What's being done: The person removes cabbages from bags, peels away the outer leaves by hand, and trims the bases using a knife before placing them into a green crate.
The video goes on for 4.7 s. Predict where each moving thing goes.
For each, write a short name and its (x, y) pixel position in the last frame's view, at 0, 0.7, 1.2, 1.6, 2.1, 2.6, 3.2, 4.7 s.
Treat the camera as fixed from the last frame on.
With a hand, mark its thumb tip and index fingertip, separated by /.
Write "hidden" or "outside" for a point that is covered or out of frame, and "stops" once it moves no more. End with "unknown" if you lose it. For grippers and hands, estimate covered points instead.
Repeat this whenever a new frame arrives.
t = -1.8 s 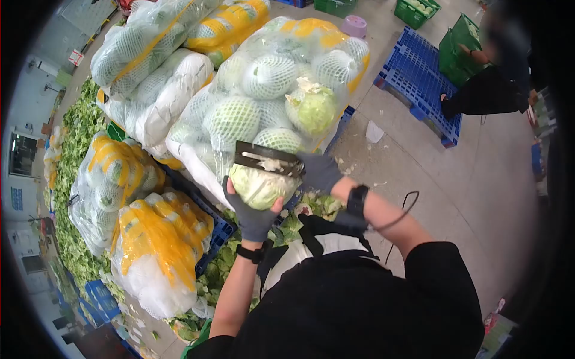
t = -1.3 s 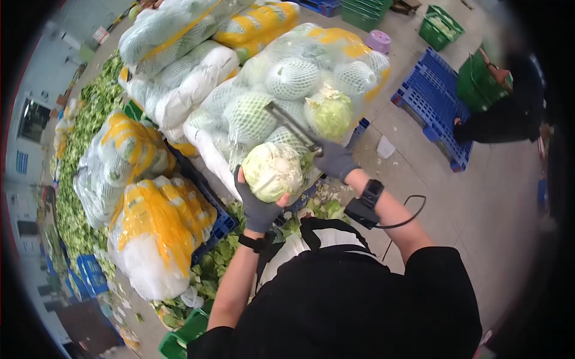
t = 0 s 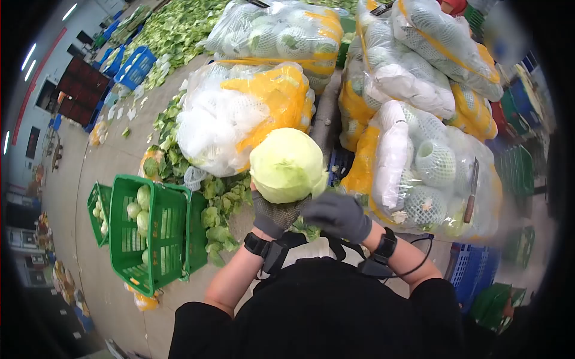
pale green cabbage: (287, 165) (287, 147) (347, 153) (338, 203) (350, 232) (343, 206) (334, 212) (128, 228)
left hand: (248, 179)/(284, 164) (251, 153)/(287, 168) (271, 223)/(268, 212) (341, 191)/(340, 155) (346, 254)/(357, 232) (310, 284)/(318, 273) (320, 264)/(325, 213) (122, 245)/(130, 228)
right hand: (315, 217)/(311, 210) (324, 143)/(300, 134) (377, 151)/(350, 134) (377, 176)/(340, 164) (381, 204)/(351, 192) (380, 201)/(354, 184) (390, 211)/(373, 183) (132, 201)/(139, 194)

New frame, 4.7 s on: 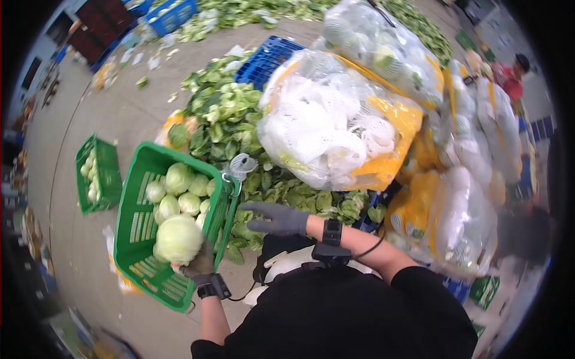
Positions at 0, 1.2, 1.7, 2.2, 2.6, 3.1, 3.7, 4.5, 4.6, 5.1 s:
leafy green cabbage: hidden hidden (370, 113) (386, 121) (391, 148) (345, 153) (305, 151) (348, 175) (329, 159) (287, 130)
white foam net sleeve: hidden hidden (373, 113) (393, 126) (403, 157) (339, 163) (338, 137) hidden hidden hidden
left hand: (170, 264)/(181, 238) (371, 98)/(369, 97) (364, 113)/(365, 107) (389, 98)/(389, 92) (405, 118)/(406, 92) (299, 137)/(319, 144) (289, 138)/(309, 139) (332, 154)/(341, 160) (307, 141)/(320, 147) (244, 128)/(260, 120)
right hand: (252, 226)/(246, 207) (373, 127)/(375, 129) (380, 129)/(375, 128) (396, 130)/(388, 120) (398, 160)/(390, 147) (382, 146)/(380, 143) (356, 101)/(350, 103) (376, 145)/(369, 141) (377, 144)/(377, 143) (372, 125)/(366, 124)

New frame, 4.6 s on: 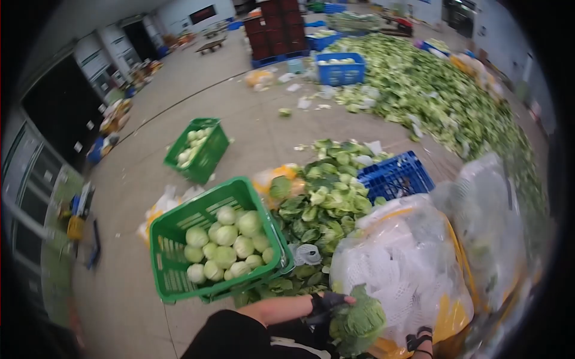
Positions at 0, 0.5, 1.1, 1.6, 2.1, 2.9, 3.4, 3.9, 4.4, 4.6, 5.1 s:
leafy green cabbage: (358, 321) (344, 286) outside outside hidden outside outside outside outside outside outside
left hand: (356, 299)/(364, 306) (316, 261)/(335, 261) outside unknown
right hand: (419, 317)/(420, 316) (414, 319)/(412, 312) outside outside unknown

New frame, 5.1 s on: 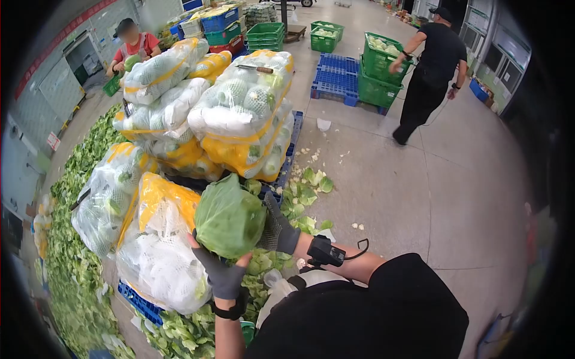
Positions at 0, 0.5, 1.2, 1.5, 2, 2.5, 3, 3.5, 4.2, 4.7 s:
leafy green cabbage: (230, 218) (232, 235) (217, 275) (194, 275) (214, 257) (210, 265) (213, 274) (196, 262) (213, 266) (190, 270)
left hand: (250, 255)/(195, 230) (202, 239)/(193, 223) (149, 302)/(153, 286) (176, 299)/(181, 273) (188, 272)/(174, 257) (192, 272)/(172, 265) (161, 303)/(168, 291) (202, 286)/(171, 264) (157, 306)/(165, 290) (187, 298)/(164, 270)
right hand: (268, 194)/(233, 206) (265, 215)/(243, 218) (224, 254)/(211, 255) (203, 266)/(187, 235) (234, 253)/(220, 235) (232, 262)/(223, 237) (231, 268)/(216, 252) (207, 245)/(199, 244) (228, 248)/(214, 251) (205, 238)/(190, 253)

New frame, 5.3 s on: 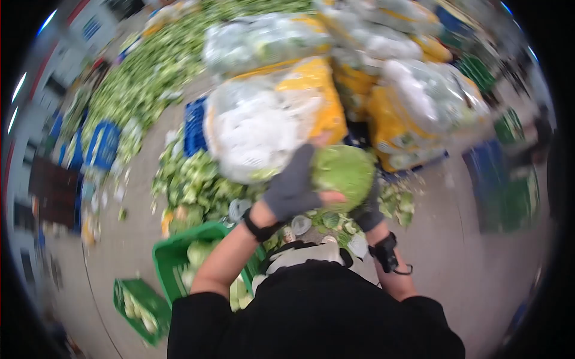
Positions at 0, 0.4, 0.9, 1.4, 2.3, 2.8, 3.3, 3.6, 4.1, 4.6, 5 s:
leafy green cabbage: (342, 177) (335, 164) (318, 178) (307, 178) (303, 203) (257, 176) (242, 151) (287, 144) (304, 153) (290, 166) (302, 182)
left hand: (332, 186)/(321, 141) (317, 178)/(307, 143) (279, 161)/(280, 151) (308, 209)/(276, 159) (275, 183)/(282, 174) (199, 159)/(215, 155) (219, 164)/(223, 127) (269, 167)/(253, 137) (252, 128)/(252, 123) (274, 151)/(268, 143) (252, 140)/(251, 145)
right hand: (365, 172)/(348, 162) (360, 151)/(346, 135) (348, 163)/(317, 158) (338, 164)/(308, 159) (332, 187)/(308, 184) (277, 157)/(252, 151) (268, 168)/(265, 163) (334, 138)/(295, 132) (339, 143)/(309, 139) (320, 153)/(295, 156) (327, 164)/(304, 167)

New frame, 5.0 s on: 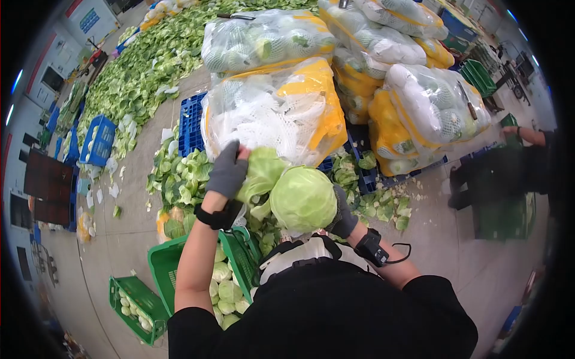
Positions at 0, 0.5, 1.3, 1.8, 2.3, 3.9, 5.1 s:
leafy green cabbage: (304, 199) (321, 197) (359, 176) (349, 174) (356, 162) (390, 168) (439, 149)
left hand: (252, 155)/(250, 159) (294, 169)/(319, 168) (318, 178)/(320, 158) (341, 183)/(336, 156) (235, 181)/(243, 171) (368, 135)/(385, 142) (434, 150)/(424, 127)
right hand: (331, 182)/(306, 182) (355, 197)/(336, 182) (394, 182)/(363, 163) (383, 169)/(356, 156) (373, 166)/(353, 151) (421, 166)/(402, 153) (457, 145)/(436, 138)

